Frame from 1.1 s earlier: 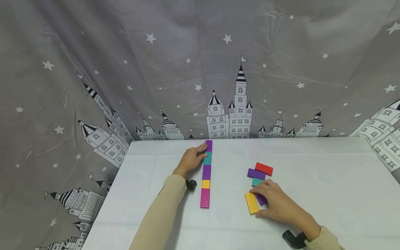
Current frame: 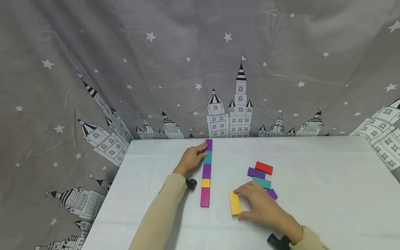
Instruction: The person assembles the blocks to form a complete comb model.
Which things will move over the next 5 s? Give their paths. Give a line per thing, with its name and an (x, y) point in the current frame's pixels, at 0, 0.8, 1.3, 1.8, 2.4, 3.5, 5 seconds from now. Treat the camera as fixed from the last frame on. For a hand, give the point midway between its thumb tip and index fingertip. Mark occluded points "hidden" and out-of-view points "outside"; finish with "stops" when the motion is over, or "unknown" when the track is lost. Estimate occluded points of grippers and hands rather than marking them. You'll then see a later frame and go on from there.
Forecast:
yellow rectangular block: (235, 204) (213, 213) (208, 219) (206, 221) (204, 220) stops
right hand: (227, 205) (206, 214) (200, 220) (198, 223) (198, 221) (197, 218) (260, 163)

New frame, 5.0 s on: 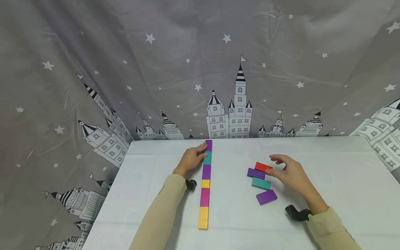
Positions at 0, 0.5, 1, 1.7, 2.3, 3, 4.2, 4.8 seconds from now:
red rectangular block: (264, 168) (264, 168) (264, 168) (263, 164) (252, 152) (238, 148) (226, 145) (222, 144)
right hand: (260, 163) (260, 166) (259, 170) (260, 166) (248, 154) (234, 148) (221, 145) (217, 144)

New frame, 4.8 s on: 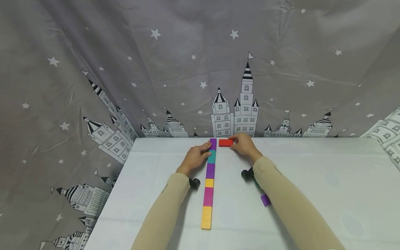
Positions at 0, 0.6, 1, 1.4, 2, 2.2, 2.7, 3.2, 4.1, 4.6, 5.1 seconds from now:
dark purple rectangular block: (261, 174) (261, 174) (261, 174) (261, 174) (261, 174) (261, 174) (261, 174) (262, 174) (262, 172) (263, 171) (257, 164)
right hand: (222, 143) (220, 142) (220, 142) (223, 136) (239, 140) (244, 146) (251, 163) (255, 172) (259, 173) (259, 171) (254, 164)

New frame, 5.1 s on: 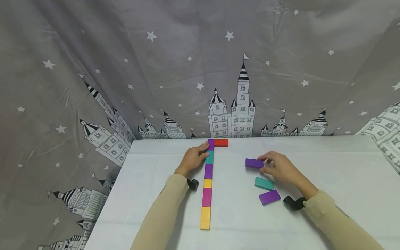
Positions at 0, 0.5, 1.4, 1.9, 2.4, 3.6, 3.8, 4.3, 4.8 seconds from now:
dark purple rectangular block: (254, 163) (246, 159) (231, 155) (226, 152) (223, 151) stops
right hand: (251, 164) (243, 160) (228, 155) (223, 152) (220, 152) (217, 152) (217, 152) (224, 147) (237, 151)

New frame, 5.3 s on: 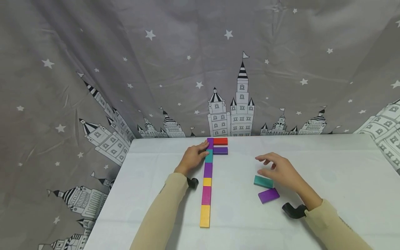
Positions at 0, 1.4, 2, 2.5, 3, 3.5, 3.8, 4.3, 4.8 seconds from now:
teal rectangular block: (263, 181) (263, 181) (262, 178) (262, 178) (259, 174) (251, 171) (246, 169) (235, 167) (228, 165)
right hand: (249, 165) (260, 180) (259, 176) (258, 178) (255, 174) (248, 170) (242, 168) (232, 166) (224, 164)

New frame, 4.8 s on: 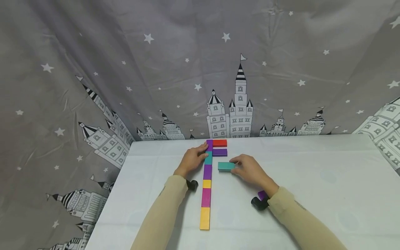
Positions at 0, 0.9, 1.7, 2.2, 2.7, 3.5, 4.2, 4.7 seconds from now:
right hand: (223, 166) (217, 164) (219, 162) (238, 158) (249, 169) (261, 184) (262, 191) (264, 192)

